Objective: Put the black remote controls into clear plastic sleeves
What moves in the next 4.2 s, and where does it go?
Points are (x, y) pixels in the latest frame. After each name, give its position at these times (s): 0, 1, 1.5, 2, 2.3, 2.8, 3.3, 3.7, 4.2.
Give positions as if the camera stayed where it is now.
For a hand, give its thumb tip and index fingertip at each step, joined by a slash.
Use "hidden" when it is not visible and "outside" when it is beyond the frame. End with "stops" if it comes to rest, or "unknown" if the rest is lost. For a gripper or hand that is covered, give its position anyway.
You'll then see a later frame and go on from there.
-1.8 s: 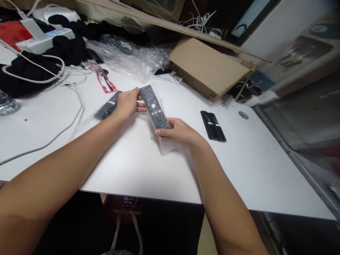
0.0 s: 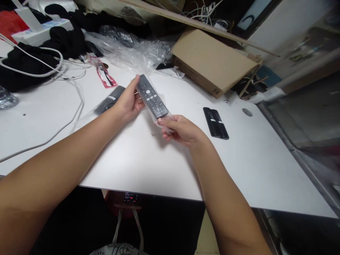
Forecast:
black remote control: (152, 97) (143, 99) (132, 91) (131, 103) (131, 110) (121, 103) (119, 104) (117, 101) hidden
clear plastic sleeve: (156, 104) (147, 110) (131, 103) (128, 114) (126, 120) (116, 114) (114, 113) (112, 112) hidden
black remote control: (211, 122) (211, 122) (211, 122) (211, 122) (211, 122) (211, 122) (211, 122) (211, 119) (209, 115)
left hand: (141, 76)/(146, 79) (143, 88)/(149, 86) (135, 82)/(139, 82) unknown
right hand: (156, 121)/(157, 124) (154, 116)/(155, 125) (160, 117)/(160, 126) (165, 116)/(165, 121) (168, 114)/(169, 118) (172, 112)/(173, 117) (174, 113)/(174, 116) (195, 114)/(198, 112) (208, 123)/(214, 114)

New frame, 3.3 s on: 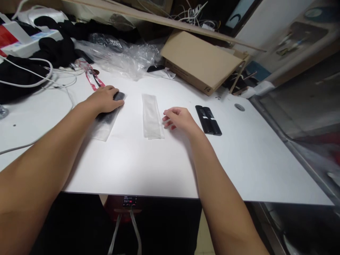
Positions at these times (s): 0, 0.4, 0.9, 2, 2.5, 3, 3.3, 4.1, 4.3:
black remote control: (204, 120) (203, 116) (201, 113) (198, 112) (187, 111) (184, 113) (181, 114) (173, 130) (173, 127)
clear plastic sleeve: (151, 116) (151, 116) (151, 116) (151, 115) (150, 111) (147, 104) (147, 103) (147, 100) (148, 96)
left hand: (124, 102)/(120, 92) (122, 102)/(119, 92) (138, 97)/(139, 94) (158, 116)/(155, 120) (159, 136)/(155, 132) (154, 119)/(155, 119) (152, 117)/(154, 117) (152, 113)/(159, 112) (150, 112)/(159, 110)
right hand: (165, 113)/(165, 116) (186, 112)/(190, 110) (201, 121)/(206, 112) (197, 115)/(201, 110) (186, 114)/(189, 110) unknown

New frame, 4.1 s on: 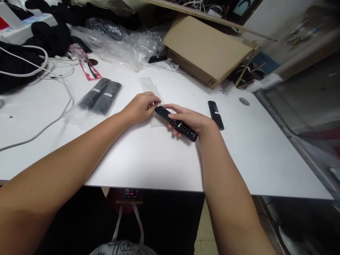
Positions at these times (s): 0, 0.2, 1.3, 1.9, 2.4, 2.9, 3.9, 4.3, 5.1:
black remote control: (176, 123) (177, 121) (171, 112) (171, 110) (169, 112) (168, 114) (163, 103) (159, 94) (155, 92)
clear plastic sleeve: (149, 91) (150, 87) (155, 90) (155, 91) (153, 86) (145, 85) (144, 90) (146, 85) (146, 86)
left hand: (154, 106)/(162, 105) (152, 105)/(162, 102) (156, 86)/(154, 96) (166, 102)/(162, 93) (160, 88)/(156, 81) (158, 94)/(150, 75) (154, 85)/(151, 86) (143, 76)/(145, 82) (142, 76)/(140, 82)
right hand: (168, 117)/(162, 108) (168, 114)/(164, 106) (164, 102)/(173, 103) (164, 103)/(175, 103) (161, 106)/(173, 106) (163, 111)/(167, 107) (169, 107)/(173, 103) (168, 97)/(174, 102) (170, 91)/(173, 100)

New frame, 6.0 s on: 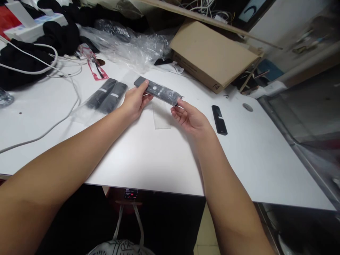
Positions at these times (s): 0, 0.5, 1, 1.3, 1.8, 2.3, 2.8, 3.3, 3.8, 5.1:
black remote control: (157, 91) (156, 91) (158, 90) (158, 94) (147, 93) (154, 91) (146, 88) (136, 96) (129, 101) (126, 99)
clear plastic sleeve: (153, 89) (154, 89) (156, 90) (159, 94) (150, 104) (157, 100) (148, 102) (135, 109) (125, 114) (123, 107)
black remote control: (219, 120) (219, 120) (219, 120) (219, 120) (219, 120) (219, 120) (219, 120) (219, 120) (220, 116) (189, 102)
clear plastic sleeve: (161, 113) (161, 113) (161, 113) (161, 113) (161, 113) (161, 113) (161, 113) (161, 113) (161, 113) (161, 104)
left hand: (148, 79)/(147, 85) (149, 80)/(147, 81) (147, 80)/(149, 83) (143, 83)/(151, 85) (144, 84)/(151, 81) (153, 78)/(154, 75) (152, 82)/(150, 74) (144, 105)/(141, 92) (138, 97)/(131, 87) (164, 124)/(162, 126)
right hand: (177, 99)/(179, 102) (177, 98)/(178, 100) (178, 98)/(182, 99) (175, 98)/(178, 99) (167, 121)/(162, 116) (157, 120)/(162, 122) (171, 102)/(171, 109) (178, 103)/(179, 108) (209, 114)/(220, 109) (187, 98)/(183, 105)

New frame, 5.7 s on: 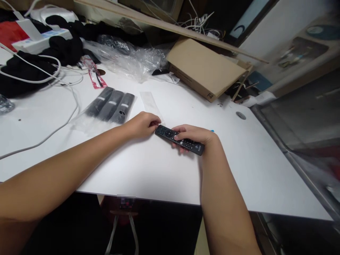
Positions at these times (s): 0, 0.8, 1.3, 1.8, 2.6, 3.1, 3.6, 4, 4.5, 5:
black remote control: (180, 140) (174, 134) (171, 125) (167, 126) (167, 118) (165, 119) (163, 118) (157, 112) (155, 108) (151, 106)
clear plastic sleeve: (150, 106) (148, 102) (154, 104) (149, 102) (150, 96) (146, 97) (143, 95) (141, 96) stops
left hand: (157, 127)/(161, 128) (157, 118)/(162, 120) (148, 104)/(146, 107) (158, 114)/(154, 111) (164, 114)/(159, 107) (157, 102)/(156, 99) (154, 97)/(151, 95) (150, 97)/(147, 94) (149, 93)/(145, 95) (140, 90)/(145, 94)
right hand: (175, 141)/(168, 138) (164, 125)/(165, 122) (164, 116)/(173, 117) (164, 124)/(168, 118) (167, 118)/(173, 116) (167, 120)/(164, 114) (167, 120)/(163, 117) (169, 121)/(163, 113) (168, 114)/(168, 113) (161, 108)/(163, 112)

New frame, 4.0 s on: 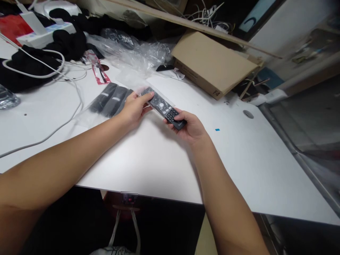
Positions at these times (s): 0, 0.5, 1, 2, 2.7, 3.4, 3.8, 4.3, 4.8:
black remote control: (164, 108) (161, 105) (157, 102) (154, 100) (151, 98) (151, 99) (151, 98) (156, 99) (155, 101)
clear plastic sleeve: (146, 91) (144, 93) (145, 94) (146, 94) (147, 95) (148, 97) (148, 96) (163, 99) (163, 109)
left hand: (155, 94)/(152, 90) (154, 89)/(149, 91) (144, 86)/(150, 91) (144, 86)/(148, 90) (139, 82)/(144, 85) (142, 86)/(146, 88) (142, 85)/(146, 87) (147, 91)/(154, 92) (151, 93)/(152, 94)
right hand: (174, 119)/(169, 110) (173, 111)/(173, 110) (166, 105)/(168, 109) (167, 105)/(169, 110) (171, 105)/(170, 109) (170, 103)/(170, 109) (172, 104)/(173, 108) (183, 95)/(181, 103) (184, 98)/(178, 115)

